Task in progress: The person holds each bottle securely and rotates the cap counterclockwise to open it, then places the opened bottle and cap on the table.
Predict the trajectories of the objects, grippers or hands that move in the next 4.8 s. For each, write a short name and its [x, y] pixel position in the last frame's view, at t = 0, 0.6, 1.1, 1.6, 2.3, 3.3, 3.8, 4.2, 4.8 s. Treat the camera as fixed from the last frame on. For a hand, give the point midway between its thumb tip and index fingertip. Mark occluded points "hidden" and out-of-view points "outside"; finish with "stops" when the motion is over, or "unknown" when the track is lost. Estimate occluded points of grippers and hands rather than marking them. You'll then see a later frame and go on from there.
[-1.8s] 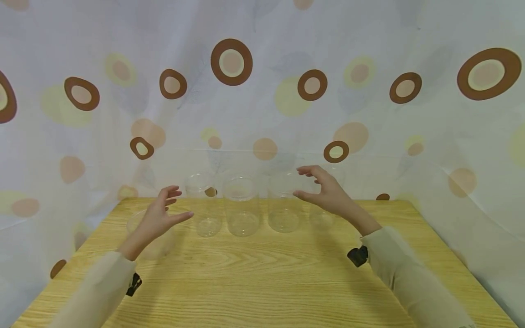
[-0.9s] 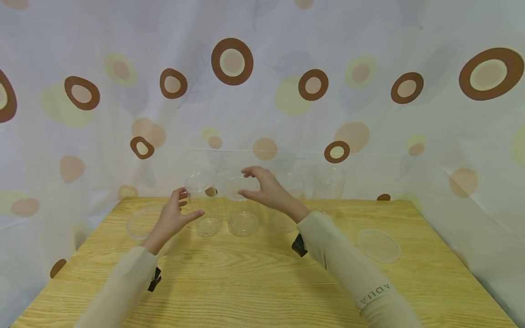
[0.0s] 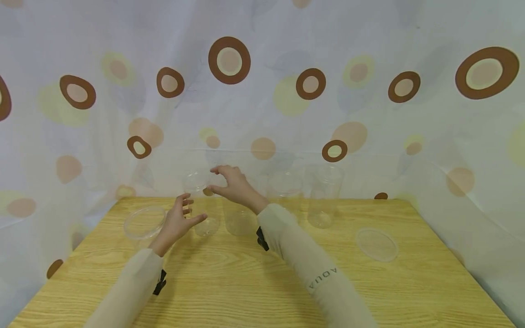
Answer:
narrow clear plastic bottle: [202, 206] [202, 206] [201, 209] [205, 212] [231, 226] [258, 229] [261, 229] stops
small clear screw cap: [199, 180] [198, 180] [197, 181] [202, 182] [230, 194] [260, 194] [265, 196] stops
left hand: [206, 202] [207, 202] [205, 204] [210, 207] [235, 219] [264, 220] [268, 222] stops
right hand: [217, 179] [213, 180] [212, 180] [216, 180] [239, 189] [267, 192] [270, 194] stops

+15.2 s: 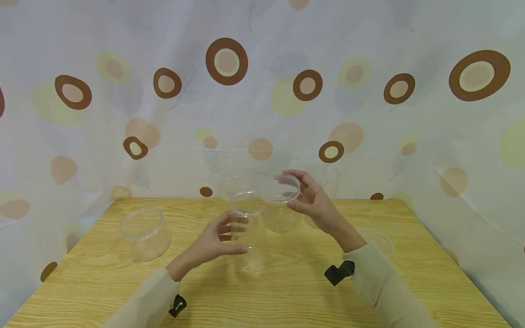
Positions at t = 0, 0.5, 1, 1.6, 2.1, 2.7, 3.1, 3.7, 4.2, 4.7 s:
narrow clear plastic bottle: [248, 237] [225, 231] [205, 220] [195, 207] [197, 204] [193, 203] stops
small clear screw cap: [280, 189] [299, 202] [316, 210] [319, 228] [326, 243] [331, 247] stops
left hand: [253, 231] [231, 224] [212, 215] [202, 201] [203, 201] [201, 200] [199, 199] [193, 192] [192, 181] [211, 190]
right hand: [290, 186] [307, 196] [319, 208] [322, 221] [324, 237] [327, 245] [329, 246] [320, 227] [304, 203] [283, 192]

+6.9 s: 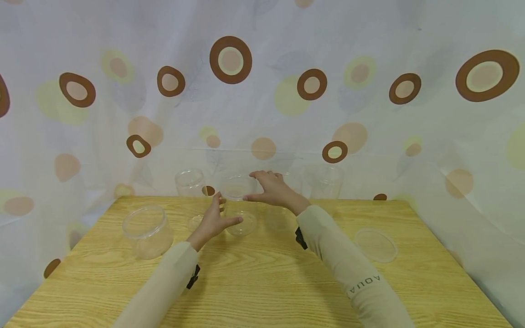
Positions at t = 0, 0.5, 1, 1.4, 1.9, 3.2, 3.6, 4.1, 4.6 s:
wide clear plastic bottle: [240, 209] [240, 209] [240, 217] [250, 229] [256, 237] [262, 231] stops
large clear screw cap: [239, 187] [238, 187] [239, 192] [249, 202] [257, 207] [263, 203] stops
left hand: [240, 202] [240, 201] [239, 208] [246, 216] [253, 222] [262, 217] stops

